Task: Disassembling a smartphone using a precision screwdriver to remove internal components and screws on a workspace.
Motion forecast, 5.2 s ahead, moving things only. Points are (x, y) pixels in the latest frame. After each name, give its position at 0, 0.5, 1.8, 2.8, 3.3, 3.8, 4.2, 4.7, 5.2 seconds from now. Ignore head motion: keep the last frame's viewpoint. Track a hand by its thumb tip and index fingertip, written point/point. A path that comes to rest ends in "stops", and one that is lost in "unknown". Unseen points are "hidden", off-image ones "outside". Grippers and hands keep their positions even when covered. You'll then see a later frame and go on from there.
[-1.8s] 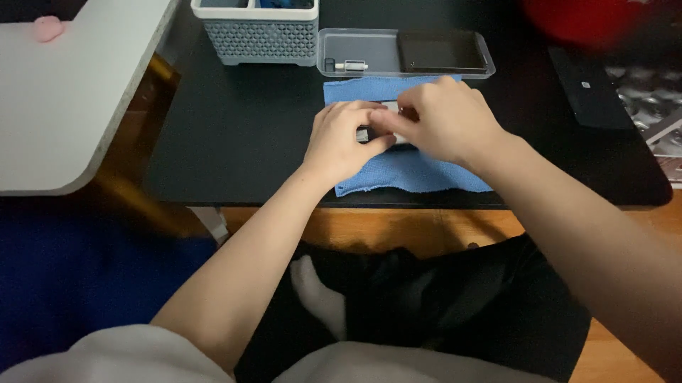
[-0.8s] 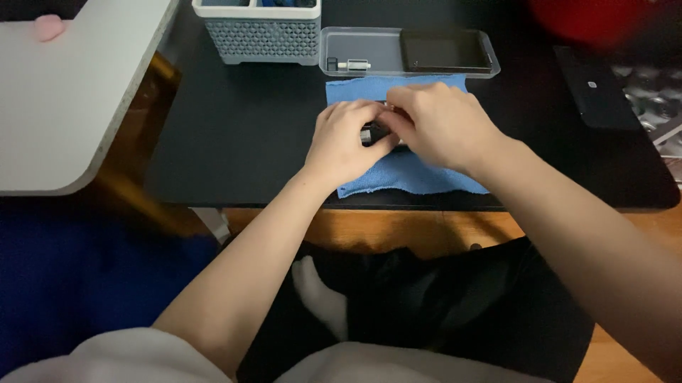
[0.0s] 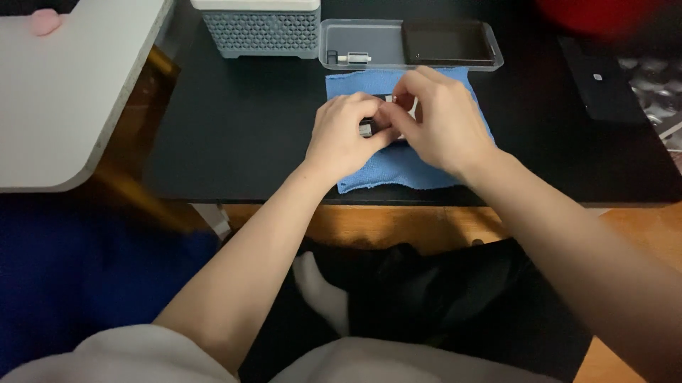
small metal precision screwdriver: (392, 102) (394, 104) (400, 106) (409, 110) (406, 108) (425, 102) (427, 98) (421, 105) (419, 106)
left hand: (399, 129)/(384, 131) (396, 129)/(386, 126) (397, 126)/(384, 133) (400, 130)/(398, 133) (378, 127)/(384, 125) (391, 131)/(388, 140) (384, 128)/(392, 125) stops
right hand: (387, 106)/(400, 108) (394, 108)/(382, 93) (388, 113)/(404, 104) (392, 111)/(406, 110) (406, 103)/(393, 107) (430, 89)/(415, 96) (425, 91)/(411, 95) stops

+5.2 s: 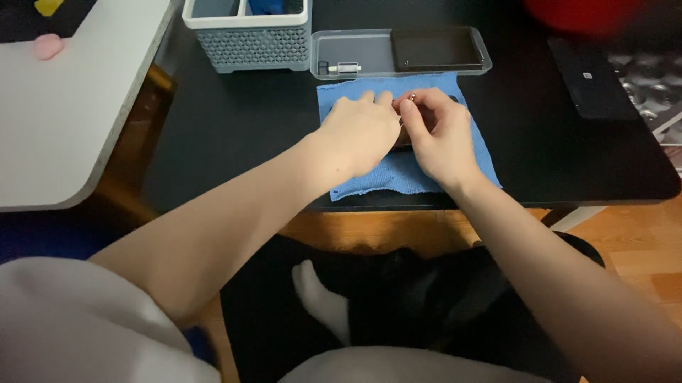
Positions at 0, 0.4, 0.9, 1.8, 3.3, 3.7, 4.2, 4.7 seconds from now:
small metal precision screwdriver: (405, 112) (406, 113) (408, 112) (404, 103) (387, 106) (382, 106) (376, 111) (377, 116)
left hand: (369, 135)/(382, 130) (370, 135)/(381, 129) (364, 114)/(360, 115) (398, 55)/(401, 63) (341, 120)/(346, 113) stops
right hand: (408, 99)/(398, 103) (405, 101)/(393, 105) (407, 99)/(398, 106) (403, 101)/(391, 106) (378, 99)/(383, 112) (377, 103)/(380, 117) (371, 103)/(380, 118) (379, 115)/(379, 117)

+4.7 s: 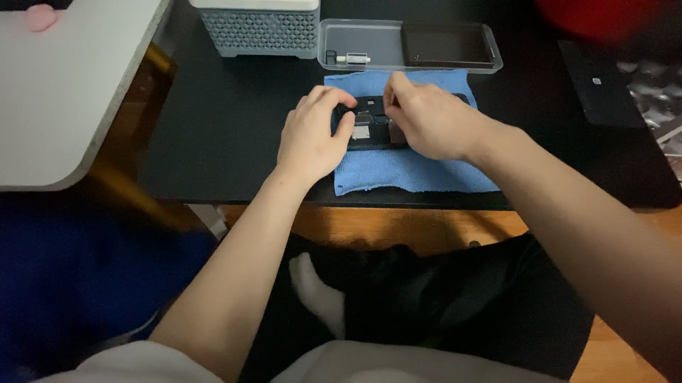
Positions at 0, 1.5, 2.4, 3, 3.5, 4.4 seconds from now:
left hand: (349, 115)/(355, 106) (380, 126)/(353, 100) (370, 129)/(359, 101) (372, 128)/(361, 102) (371, 129)/(373, 114) (371, 128)/(376, 121)
right hand: (390, 110)/(390, 112) (383, 101)/(388, 108) (391, 113)/(386, 128) (389, 103)/(397, 104) (377, 122)/(382, 122) (391, 101)/(394, 107)

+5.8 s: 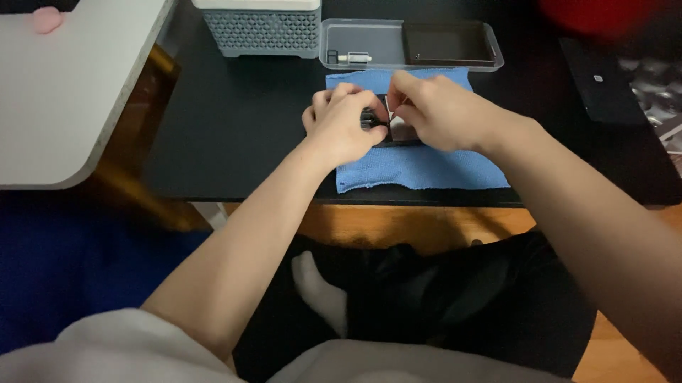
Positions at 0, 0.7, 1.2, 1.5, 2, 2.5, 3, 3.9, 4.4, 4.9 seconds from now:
small metal precision screwdriver: (396, 111) (427, 99) stops
right hand: (401, 106)/(397, 112) (423, 99)/(427, 100) (422, 101)/(418, 102) (426, 102)/(420, 102) (423, 101)/(418, 103) (425, 101)/(420, 101) (423, 100)/(426, 100) (425, 99)/(429, 100) stops

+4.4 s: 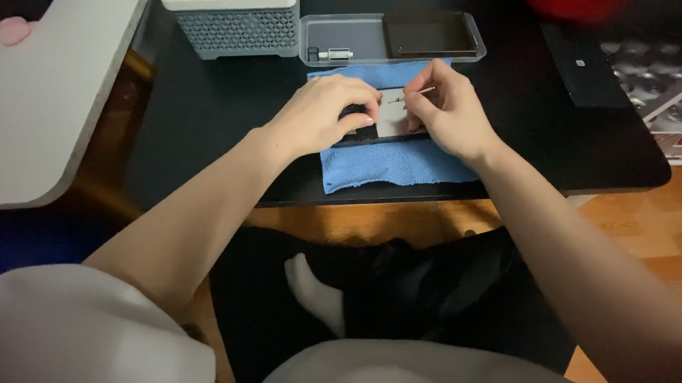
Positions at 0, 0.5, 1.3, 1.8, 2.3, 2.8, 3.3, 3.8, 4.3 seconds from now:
small metal precision screwdriver: (411, 96) (409, 96) (409, 99) (409, 98) (409, 97) (412, 96) (415, 86) (424, 79) hidden
small white and silver cylindrical tool: (336, 54) (336, 54) (337, 54) (355, 100) (368, 110) (370, 91) (377, 77) (355, 48) (357, 58)
left hand: (370, 118)/(368, 125) (371, 117)/(370, 123) (339, 59)/(339, 49) (354, 100)/(360, 94) (370, 107)/(376, 105) (364, 83)/(372, 81) (375, 73)/(375, 63) (354, 47)/(357, 44) (357, 52)/(361, 50)
right hand: (406, 94)/(412, 95) (407, 95)/(411, 96) (405, 99)/(409, 98) (404, 97)/(408, 97) (405, 98)/(409, 97) (410, 92)/(391, 101) (384, 86)/(381, 92) (402, 75)/(403, 80) (415, 46)/(415, 47)

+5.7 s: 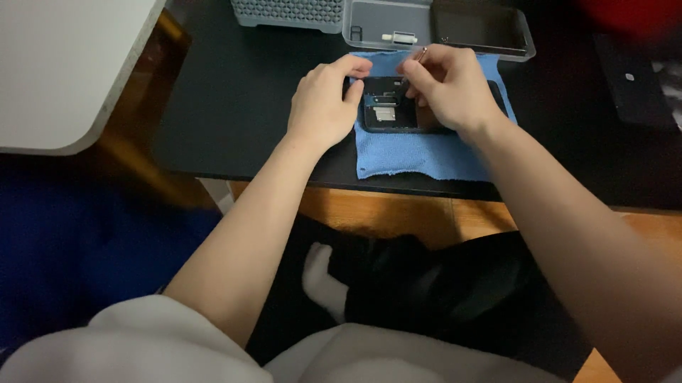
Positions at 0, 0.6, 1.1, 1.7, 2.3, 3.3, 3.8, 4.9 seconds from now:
small metal precision screwdriver: (411, 70) (407, 64) (403, 65) (397, 68) (395, 72) (407, 71) hidden (395, 65)
left hand: (358, 82)/(371, 65) (359, 82)/(372, 70) (360, 84)/(371, 70) (385, 96)/(384, 80) (385, 99)/(380, 100) (385, 100)/(381, 98) (386, 95)/(380, 97) (401, 83)/(393, 84)
right hand: (403, 63)/(398, 74) (394, 64)/(414, 79) (390, 70)/(400, 82) (387, 52)/(388, 86) (395, 76)/(400, 75) (407, 76)/(402, 86) (383, 70)/(400, 81) (390, 69)/(393, 68)

